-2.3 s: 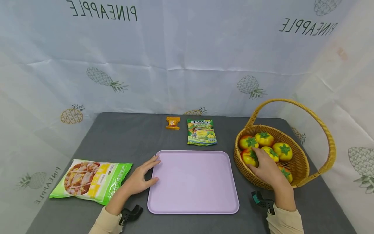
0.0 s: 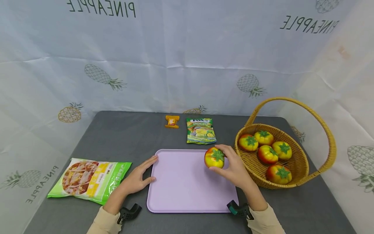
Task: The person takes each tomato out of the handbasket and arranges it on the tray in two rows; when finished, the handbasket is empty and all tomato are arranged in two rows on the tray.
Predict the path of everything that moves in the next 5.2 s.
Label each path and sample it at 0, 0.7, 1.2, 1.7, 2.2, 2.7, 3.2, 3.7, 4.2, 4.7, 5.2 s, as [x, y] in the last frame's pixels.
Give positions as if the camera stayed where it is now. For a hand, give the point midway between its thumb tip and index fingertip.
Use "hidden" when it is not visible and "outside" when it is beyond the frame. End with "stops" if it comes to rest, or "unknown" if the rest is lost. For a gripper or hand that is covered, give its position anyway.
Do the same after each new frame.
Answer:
yellow-red tomato: [214, 159] [186, 156] [172, 157] stops
right hand: [213, 159] [182, 156] [168, 156] [168, 156] [168, 156] [173, 150] [197, 143] [234, 144] [267, 152] [276, 159] [276, 162]

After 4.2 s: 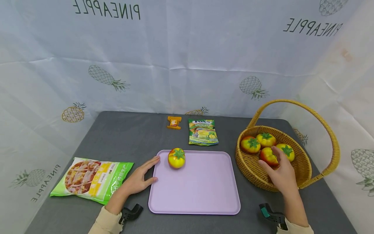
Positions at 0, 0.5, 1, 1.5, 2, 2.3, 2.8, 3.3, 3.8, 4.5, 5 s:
yellow-red tomato: [281, 177] [281, 177] [276, 175] [275, 174] [274, 174] [273, 173] [269, 165] [252, 151] [227, 147] [204, 154] [199, 158]
right hand: [269, 154] [279, 161] [279, 164] [279, 168] [276, 172] [274, 171] [269, 159] [251, 148] [225, 144] [201, 152] [196, 156]

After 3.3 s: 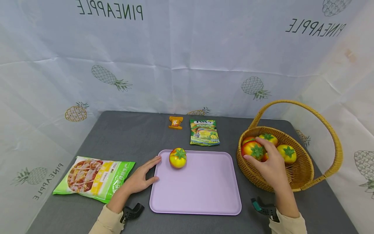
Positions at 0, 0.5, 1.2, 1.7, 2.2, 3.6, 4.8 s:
yellow-red tomato: [253, 151] [229, 147] [205, 154] [200, 158] stops
right hand: [252, 149] [226, 144] [203, 152] [197, 156] [197, 156] [226, 145] [276, 149]

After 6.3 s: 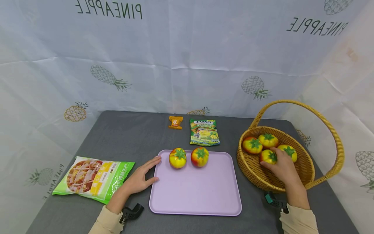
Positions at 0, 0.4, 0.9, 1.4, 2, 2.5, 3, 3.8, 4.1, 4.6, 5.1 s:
yellow-red tomato: [268, 158] [269, 156] [269, 154] [260, 150] [234, 147] [220, 152] [218, 155] stops
right hand: [268, 157] [268, 154] [269, 151] [259, 147] [232, 145] [217, 152] [216, 154] [216, 156] [217, 155] [221, 150] [248, 142]

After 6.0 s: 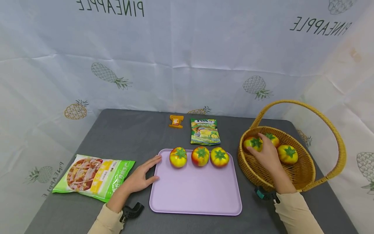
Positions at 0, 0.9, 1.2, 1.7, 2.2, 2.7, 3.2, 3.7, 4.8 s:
yellow-red tomato: [252, 145] [252, 145] [251, 146] [251, 147] [254, 145] [251, 147] [228, 163] [195, 177] [175, 184]
right hand: [256, 140] [256, 143] [255, 145] [254, 146] [255, 142] [251, 145] [227, 162] [191, 177] [170, 183]

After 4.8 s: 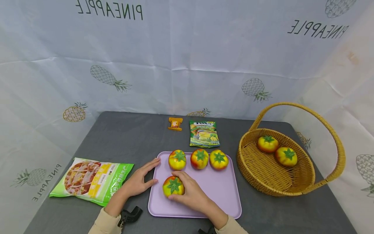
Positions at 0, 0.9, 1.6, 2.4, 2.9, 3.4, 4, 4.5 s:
right hand: [169, 186] [184, 180] [242, 156] [272, 129] [273, 130] [271, 136] [269, 139] [269, 141]

